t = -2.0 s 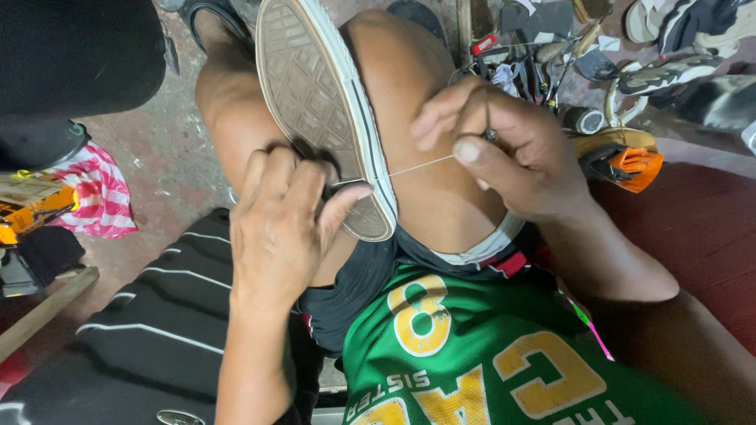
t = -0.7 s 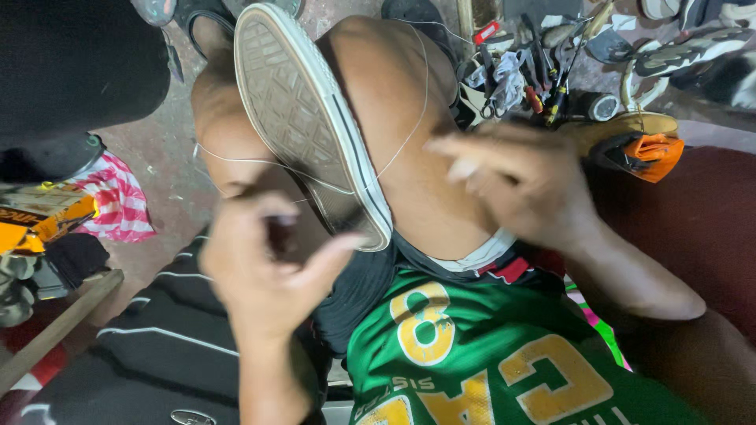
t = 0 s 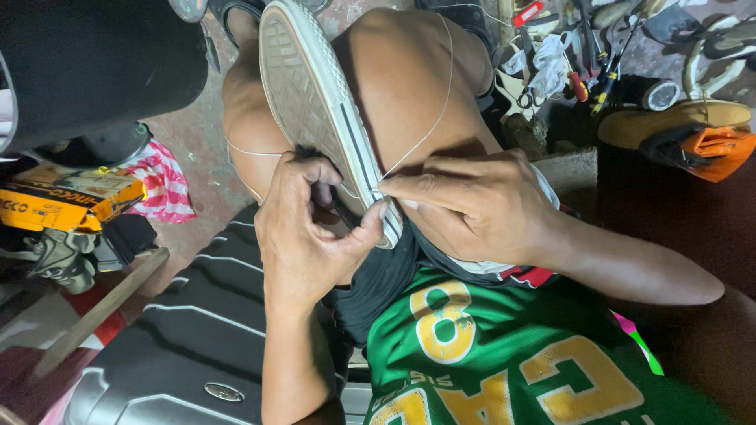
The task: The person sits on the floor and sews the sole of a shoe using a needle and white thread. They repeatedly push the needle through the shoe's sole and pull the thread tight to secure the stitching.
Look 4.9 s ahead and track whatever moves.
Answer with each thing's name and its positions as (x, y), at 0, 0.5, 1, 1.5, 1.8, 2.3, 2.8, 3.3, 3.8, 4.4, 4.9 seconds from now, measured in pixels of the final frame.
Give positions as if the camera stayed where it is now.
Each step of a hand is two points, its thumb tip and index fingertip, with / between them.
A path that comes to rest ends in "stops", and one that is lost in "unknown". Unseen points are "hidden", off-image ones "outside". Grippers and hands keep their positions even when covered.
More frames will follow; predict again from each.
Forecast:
white sneaker with brown sole: (325, 118) (331, 119) (312, 142) (301, 153) (300, 169) (340, 164) (340, 164) (340, 164) (340, 164) (319, 156) (310, 149)
wooden-handled stitching awl needle: (413, 196) (420, 187) (429, 186) (430, 181) (432, 177) (452, 161) (480, 147) (505, 154) (444, 182) (414, 179) (388, 184)
white thread: (387, 175) (387, 175) (387, 175) (387, 175) (380, 171) (366, 175) (370, 161) (394, 170) (385, 181) (384, 171) (386, 178)
left hand: (385, 202)/(329, 177) (377, 207)/(336, 174) (372, 206)/(337, 170) (368, 213)/(338, 173) (362, 219)/(308, 170) (288, 212)/(276, 212) (327, 216)/(293, 198) (347, 219)/(336, 213) (329, 204)/(345, 189) (353, 199)/(344, 189) (345, 196)/(328, 181)
right hand: (414, 200)/(386, 180) (427, 207)/(391, 176) (416, 187)/(396, 173) (403, 186)/(395, 176) (402, 183)/(412, 177) (428, 170)/(433, 165) (456, 153)/(464, 148) (475, 161)/(477, 157) (420, 197)/(417, 181) (405, 194)/(410, 182) (372, 199)/(411, 178)

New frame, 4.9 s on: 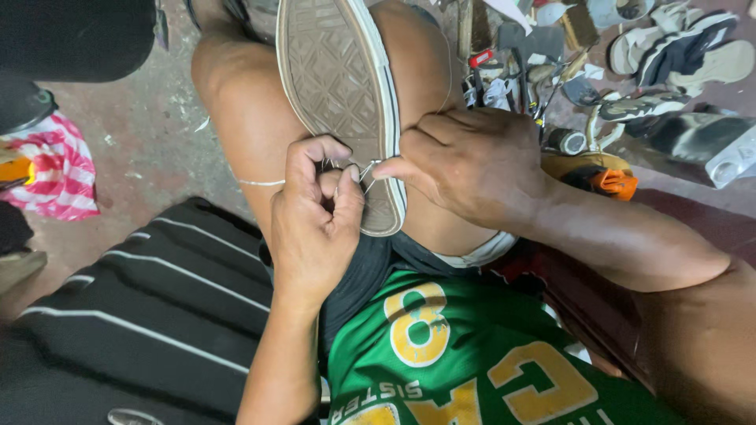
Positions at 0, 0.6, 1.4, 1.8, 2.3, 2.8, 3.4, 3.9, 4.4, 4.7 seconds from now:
white sneaker with brown sole: (346, 104) (341, 100) (357, 70) (378, 65) (353, 67) (349, 71) (357, 90) (340, 98) (343, 103) (339, 97)
wooden-handled stitching awl needle: (404, 162) (429, 150) (468, 152) (440, 141) (417, 156) (447, 157) (487, 158) (435, 171) (422, 174) (423, 169)
white thread: (367, 175) (365, 169) (423, 144) (387, 156) (407, 175) (416, 161) (403, 155) (365, 170) (329, 172) (336, 155)
left hand: (352, 173)/(338, 154) (384, 175)/(346, 149) (426, 162)/(417, 146) (373, 167)/(366, 123) (430, 188)/(377, 74) (437, 194)/(373, 80) (359, 193)/(337, 132) (315, 203)/(316, 198) (252, 175)/(207, 217) (289, 163)/(239, 139)
right hand: (383, 177)/(430, 157) (406, 178)/(471, 156) (448, 163)/(504, 152) (425, 154)/(437, 133) (420, 154)/(427, 143) unknown

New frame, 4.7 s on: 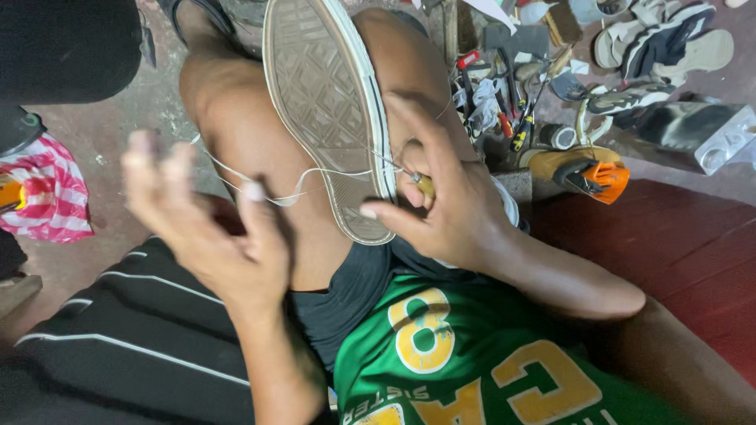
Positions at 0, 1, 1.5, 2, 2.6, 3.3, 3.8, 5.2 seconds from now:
wooden-handled stitching awl needle: (418, 179) (409, 165) (405, 158) (401, 151) (476, 157) (516, 112) (429, 175) (438, 164)
white thread: (331, 171) (352, 182) (353, 189) (333, 169) (347, 181) (362, 181) (362, 167) (362, 167)
left hand: (285, 181)/(235, 162) (348, 211)/(296, 170) (356, 201)/(322, 220) (275, 166)/(268, 201) (365, 188)/(326, 176) (245, 160)/(223, 164) (394, 182)/(351, 163) (382, 184)/(353, 133)
right hand: (378, 212)/(405, 106) (377, 216)/(397, 127) (370, 213)/(393, 133) (372, 214)/(392, 129) (463, 147)/(463, 169) (525, 89)/(480, 104) (427, 184)/(410, 159) (428, 171)/(407, 153)

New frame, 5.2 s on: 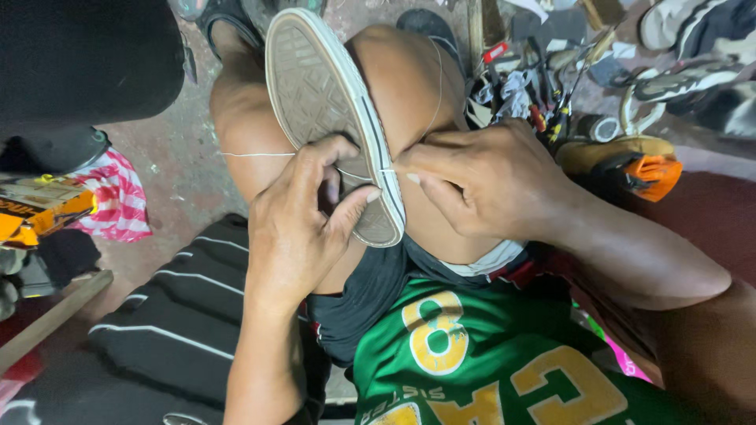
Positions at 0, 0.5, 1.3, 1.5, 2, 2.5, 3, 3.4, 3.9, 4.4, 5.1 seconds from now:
white sneaker with brown sole: (335, 125) (328, 134) (331, 138) (329, 136) (334, 141) (326, 143) (337, 133) (332, 132) (329, 129) (333, 121) (335, 114)
wooden-handled stitching awl needle: (431, 172) (424, 168) (431, 164) (418, 162) (431, 154) (402, 183) (395, 175) (397, 174) (431, 156) (460, 173) (490, 168)
white thread: (366, 176) (366, 176) (366, 176) (366, 176) (364, 182) (360, 192) (377, 179) (381, 177) (383, 168) (406, 162) (401, 185)
left hand: (376, 192)/(343, 145) (371, 193)/(340, 145) (368, 203)/(341, 150) (372, 199)/(338, 146) (344, 214)/(300, 197) (305, 203)/(316, 195) (347, 191)/(334, 180) (351, 189)/(329, 169) (391, 191)/(331, 164) (419, 193)/(398, 172) (403, 198)/(383, 128)
right hand: (422, 179)/(400, 162) (409, 175)/(399, 162) (400, 178)/(409, 168) (390, 181)/(404, 168) (402, 165)/(416, 162) (401, 189)/(391, 178) (406, 185)/(397, 176) (389, 188)/(418, 172) (419, 172)/(463, 151) (447, 184)/(507, 166) (440, 193)/(446, 182)

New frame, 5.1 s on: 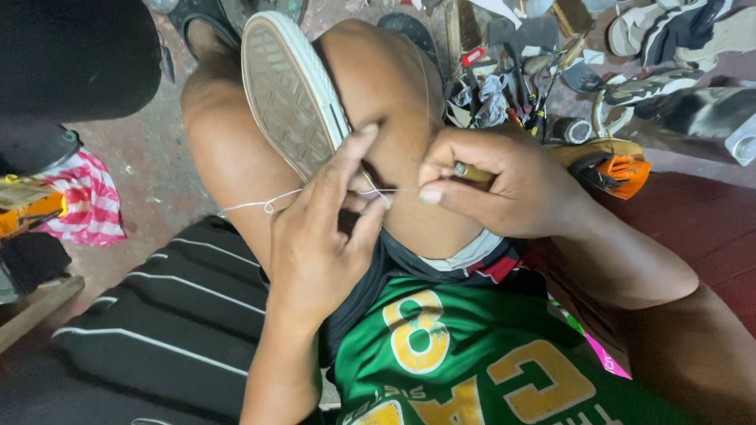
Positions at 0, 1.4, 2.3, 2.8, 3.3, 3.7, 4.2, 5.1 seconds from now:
white sneaker with brown sole: (307, 122) (301, 144) (302, 141) (298, 146) (304, 135) (312, 132) (319, 127) (329, 121)
wooden-handled stitching awl needle: (461, 172) (419, 192) (385, 190) (381, 197) (382, 169) (388, 176) (433, 166) (536, 105)
white thread: (378, 190) (351, 186) (347, 180) (322, 181) (344, 179) (337, 190) (331, 192) (341, 193)
left hand: (378, 203)/(354, 135) (317, 225)/(275, 177) (301, 223)/(262, 245) (278, 211)/(230, 185) (329, 188)/(302, 218) (294, 210)/(297, 220) (351, 195)/(301, 191) (204, 180)/(161, 174)
right hand: (414, 197)/(420, 187) (399, 217)/(374, 165) (339, 215)/(335, 153) (345, 224)/(350, 125) (349, 227)/(360, 132) (373, 211)/(395, 182) (426, 154)/(433, 178) (537, 80)/(505, 85)

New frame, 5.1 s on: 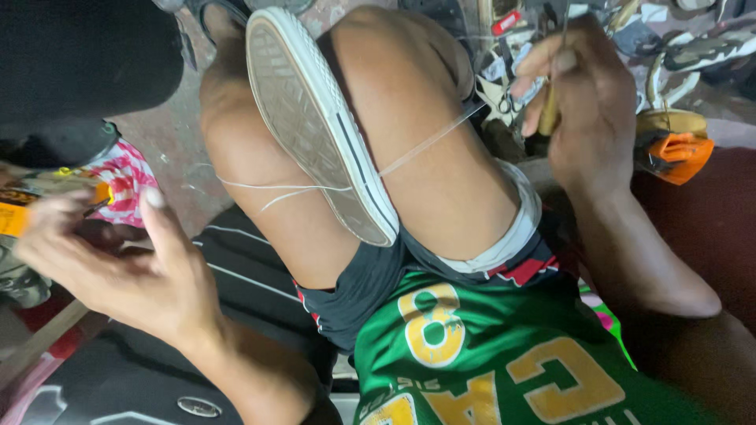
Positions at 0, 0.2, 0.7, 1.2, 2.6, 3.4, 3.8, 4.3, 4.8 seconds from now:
white sneaker with brown sole: (319, 126) (319, 126) (317, 130) (315, 131) (299, 148) (312, 158) (318, 149) (310, 147) (309, 140)
wooden-handled stitching awl needle: (552, 94) (452, 177) (404, 183) (404, 179) (396, 169) (392, 180) (388, 179) (377, 175) (465, 118)
white thread: (354, 187) (377, 165) (377, 165) (377, 165) (377, 165) (359, 178) (373, 167) (380, 170) (412, 143)
left hand: (202, 194)/(160, 192) (339, 215)/(292, 189) (372, 195)/(315, 154) (356, 193)/(315, 152) (345, 202)/(301, 160) (288, 217)/(301, 210) (332, 197)/(317, 185) (334, 191)/(308, 171) (373, 189)/(306, 166)
right hand: (552, 66)/(516, 72) (455, 170)/(425, 156) (409, 188)/(376, 168) (415, 197)/(375, 168) (367, 180)/(383, 171) (389, 187)/(382, 176) (388, 186)/(385, 176) (370, 191)/(407, 175) (439, 139)/(491, 136)

